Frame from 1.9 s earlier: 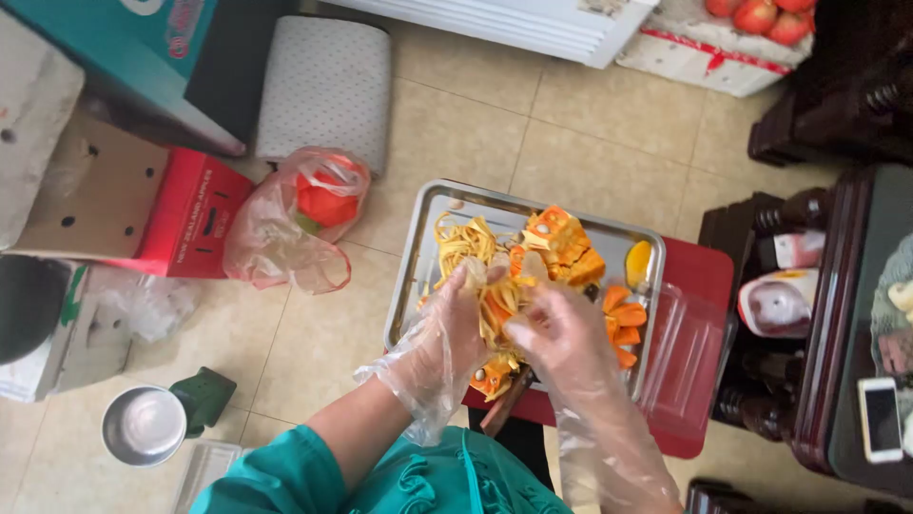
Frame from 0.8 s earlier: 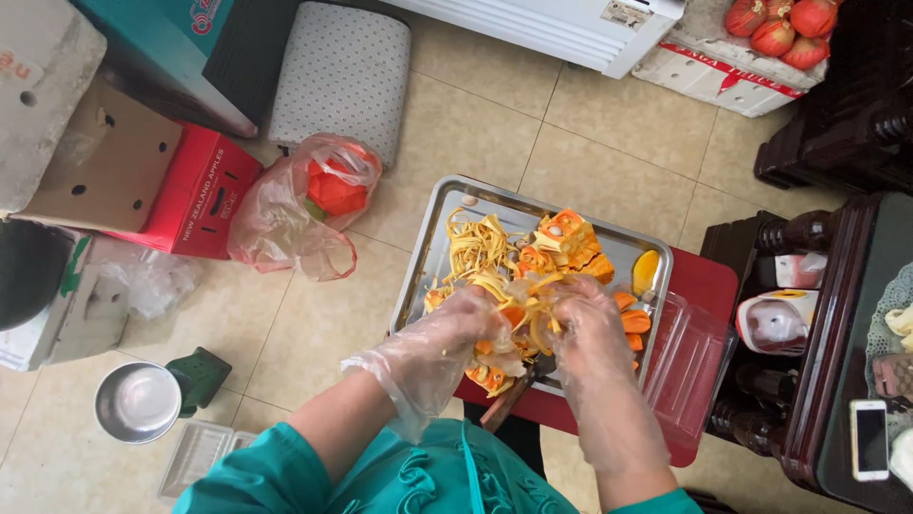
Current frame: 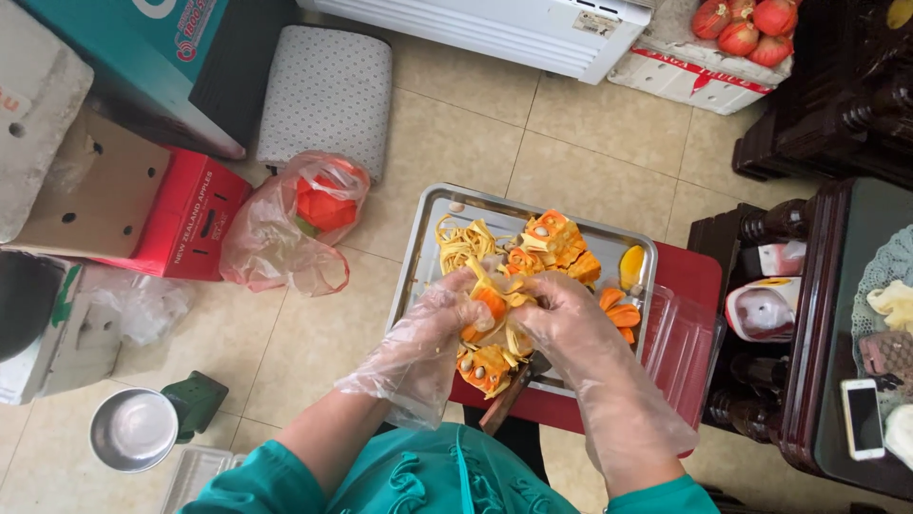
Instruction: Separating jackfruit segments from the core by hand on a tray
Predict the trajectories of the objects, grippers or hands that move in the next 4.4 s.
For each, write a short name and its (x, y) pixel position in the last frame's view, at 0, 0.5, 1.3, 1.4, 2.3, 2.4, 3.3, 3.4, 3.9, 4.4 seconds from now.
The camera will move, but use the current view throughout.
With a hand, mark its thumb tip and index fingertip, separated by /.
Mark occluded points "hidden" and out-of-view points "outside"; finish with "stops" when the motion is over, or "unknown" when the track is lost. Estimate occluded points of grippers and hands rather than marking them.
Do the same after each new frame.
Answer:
orange jackfruit pod: (486, 304) (498, 314) (512, 310) (513, 307) (495, 318) (494, 319) (458, 286) (455, 281) (539, 320) hidden
left hand: (505, 313)/(507, 264) (508, 280)/(516, 292) (519, 328)/(511, 324) (524, 328)/(519, 328) (504, 351)/(518, 330) (488, 340)/(506, 323) (456, 291)/(467, 267) (461, 280)/(471, 260) (531, 339)/(487, 270) (487, 327)/(458, 271)
right hand: (513, 311)/(497, 296) (527, 310)/(522, 287) (541, 324)/(530, 324) (541, 331)/(541, 319) (514, 316)/(498, 304) (511, 304)/(523, 313) (503, 317)/(501, 305) (513, 310)/(511, 291) (539, 330)/(534, 314) (630, 358)/(640, 377)

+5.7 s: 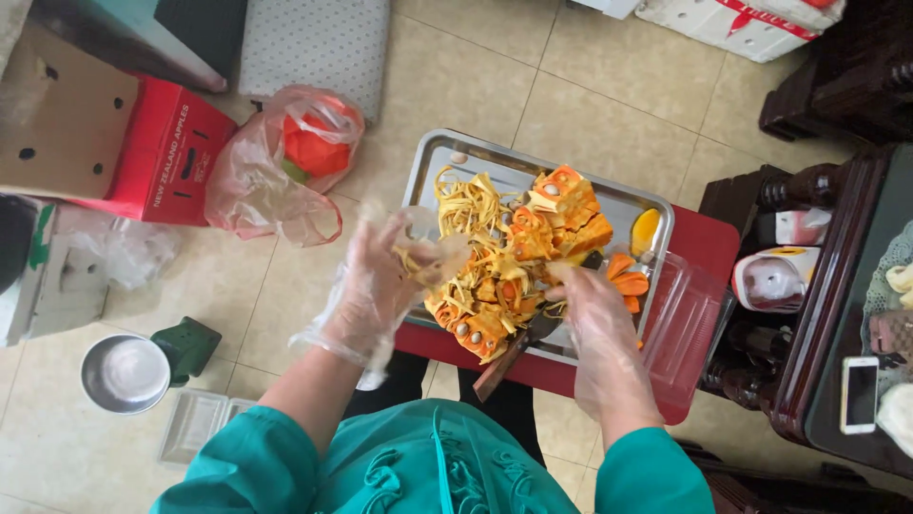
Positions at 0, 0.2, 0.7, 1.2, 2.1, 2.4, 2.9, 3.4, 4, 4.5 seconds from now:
orange jackfruit pod: (512, 294) (512, 294) (512, 294) (519, 291) (537, 283) (519, 280) (531, 273) (518, 286) (496, 248) (462, 212)
left hand: (359, 221)/(401, 208) (394, 251)/(378, 219) (397, 259)/(391, 233) (414, 262)/(376, 232) (514, 337)/(522, 279) (543, 326)/(539, 245) (569, 307)/(579, 226) (517, 312)/(520, 243) (502, 307)/(483, 215) (484, 266)/(457, 180)
right hand: (560, 262)/(555, 269) (538, 297)/(539, 275) (507, 249)/(504, 227) (503, 282)/(499, 281) (548, 317)/(549, 283) (526, 318)/(544, 283) (530, 294)/(553, 253) (537, 304)/(551, 277) (552, 299)/(567, 277) (602, 301)/(598, 281)

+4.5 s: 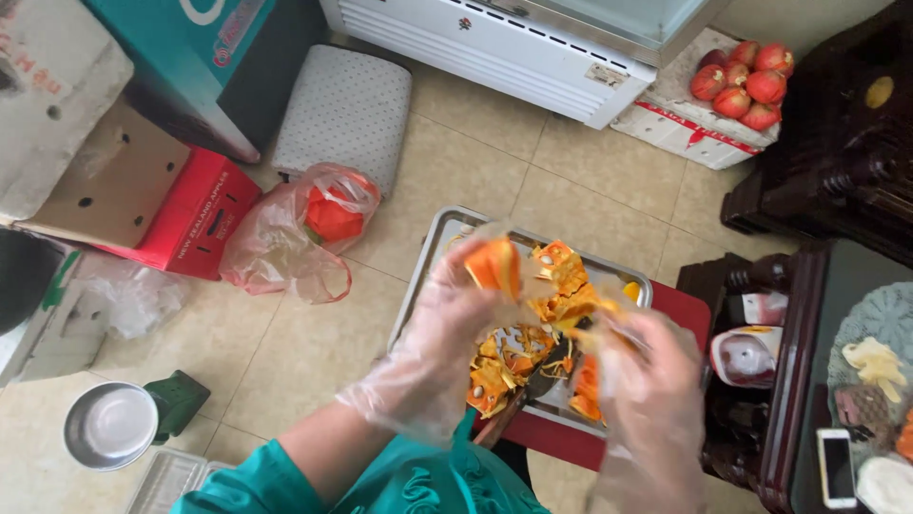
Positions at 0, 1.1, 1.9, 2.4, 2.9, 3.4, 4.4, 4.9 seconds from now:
orange jackfruit pod: (494, 267) (547, 327) (478, 269) (529, 317) (537, 326) (518, 308) (524, 322) (525, 323)
left hand: (511, 307)/(488, 244) (532, 345)/(577, 309) (470, 269)/(503, 258) (515, 332)/(549, 283) (538, 349)/(555, 310) (533, 342)/(531, 280) (569, 340)/(581, 262) (557, 325)/(572, 267)
right hand: (601, 340)/(596, 325) (564, 337)/(564, 319) (599, 358)/(593, 340) (553, 328)/(547, 303) (568, 336)/(560, 318) (557, 320)/(555, 309) (540, 335)/(543, 333) (534, 338)/(541, 329)

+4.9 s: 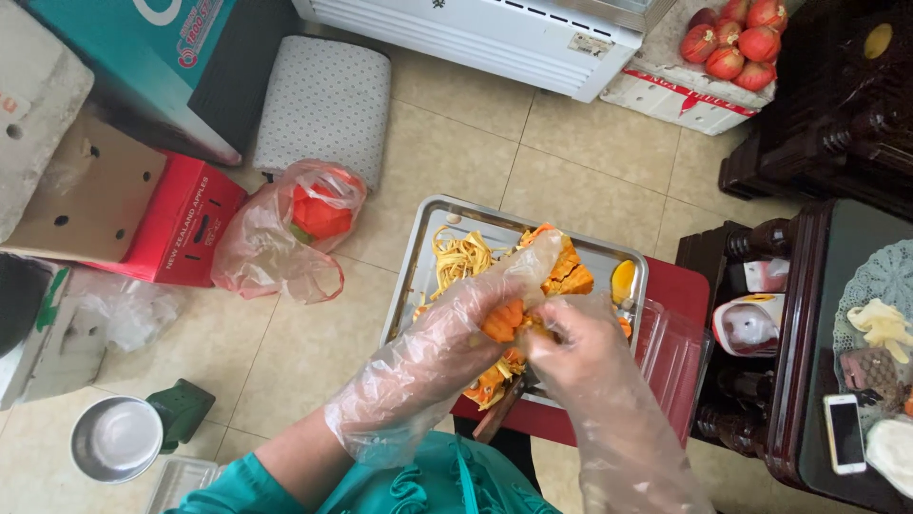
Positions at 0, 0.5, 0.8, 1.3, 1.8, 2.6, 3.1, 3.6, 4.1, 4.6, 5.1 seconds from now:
orange jackfruit pod: (504, 320) (495, 307) (497, 317) (504, 331) (488, 292) (472, 309) (452, 314) (438, 280) (489, 303) (492, 311) (496, 327)
left hand: (535, 322)/(548, 257) (510, 342)/(504, 281) (519, 344)/(528, 276) (511, 358)/(542, 282) (494, 314)/(507, 239) (450, 332)/(490, 260) (430, 319)/(481, 267) (441, 273)/(468, 270) (482, 291)/(536, 292) (512, 301)/(543, 299) (517, 289)/(526, 297)
right hand: (519, 332)/(526, 322) (579, 323)/(575, 311) (540, 326)/(529, 301) (519, 331)/(528, 341) (574, 299)/(549, 285) (592, 318)/(598, 293) (602, 304)/(599, 288) (573, 334)/(584, 333) (531, 308)/(535, 321) (524, 322)/(529, 325) (568, 328)/(546, 314)

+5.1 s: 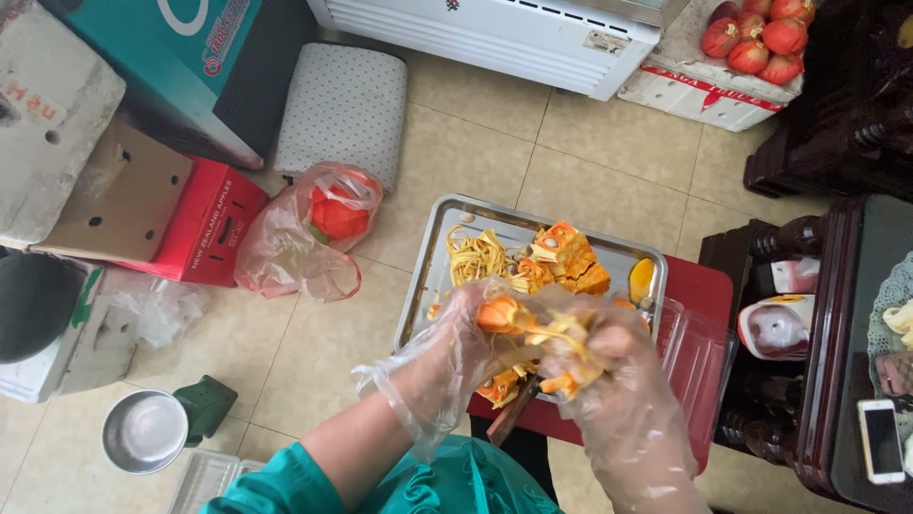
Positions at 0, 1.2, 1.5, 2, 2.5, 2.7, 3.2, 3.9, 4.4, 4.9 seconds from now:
orange jackfruit pod: (501, 316) (488, 289) (495, 295) (436, 264) (437, 291) (451, 283) (462, 276) (577, 336) (690, 367) (700, 376)
left hand: (521, 277)/(532, 287) (519, 297)/(508, 252) (478, 292)/(503, 261) (443, 247)/(488, 256) (439, 262)/(455, 286) (434, 269)/(481, 268) (447, 253)/(497, 274) (487, 278)/(538, 340) (461, 297)/(483, 294) (479, 319)/(495, 298)
right hand: (573, 316)/(550, 303) (523, 338)/(512, 336) (601, 320)/(567, 317) (533, 327)/(524, 315) (518, 343)/(532, 281) (487, 364)/(474, 347) (551, 332)/(579, 279) (610, 341)/(598, 305) (709, 379)/(707, 355) (722, 383)/(717, 341)

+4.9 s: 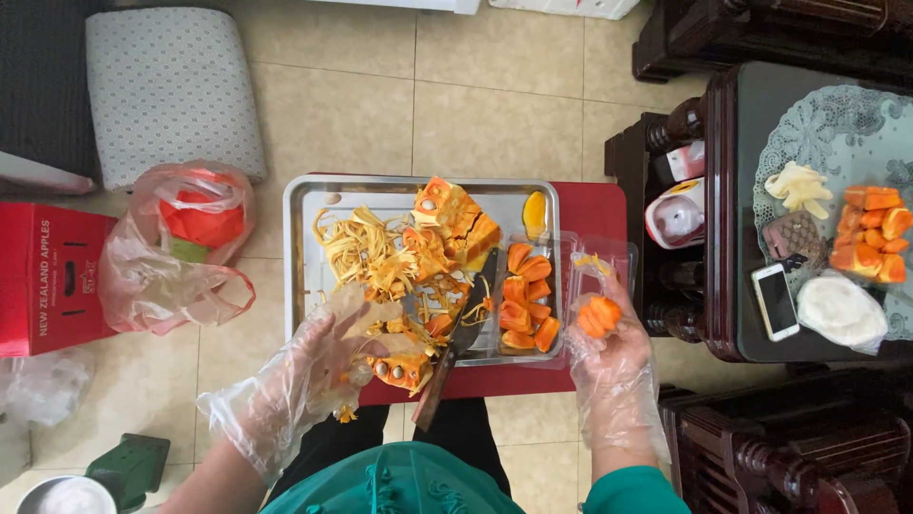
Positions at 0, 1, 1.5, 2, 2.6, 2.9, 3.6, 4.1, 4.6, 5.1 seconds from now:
orange jackfruit pod: (598, 316) (514, 319) (514, 319) hidden hidden hidden hidden hidden hidden hidden
small orange jackfruit pod: (438, 324) (438, 324) (438, 324) (438, 324) (444, 321) (424, 330) (329, 366) (324, 387) (318, 374) (325, 374)
left hand: (339, 339)/(359, 303) (314, 333)/(333, 338) (246, 325)/(273, 335) (278, 389)/(273, 351) (279, 354)/(302, 367) (339, 392)/(357, 365) (336, 398)/(343, 321) (303, 462)/(324, 346) (287, 427)/(312, 405) (287, 418)/(315, 400)
right hand: (613, 324)/(606, 278) (577, 277)/(585, 226) (534, 285)/(536, 296) (425, 365)/(434, 323) (453, 335)/(456, 322) (441, 354)/(444, 328) (365, 405)/(344, 368) (351, 369)/(346, 341) (333, 381)/(330, 362) (355, 385)/(334, 358)

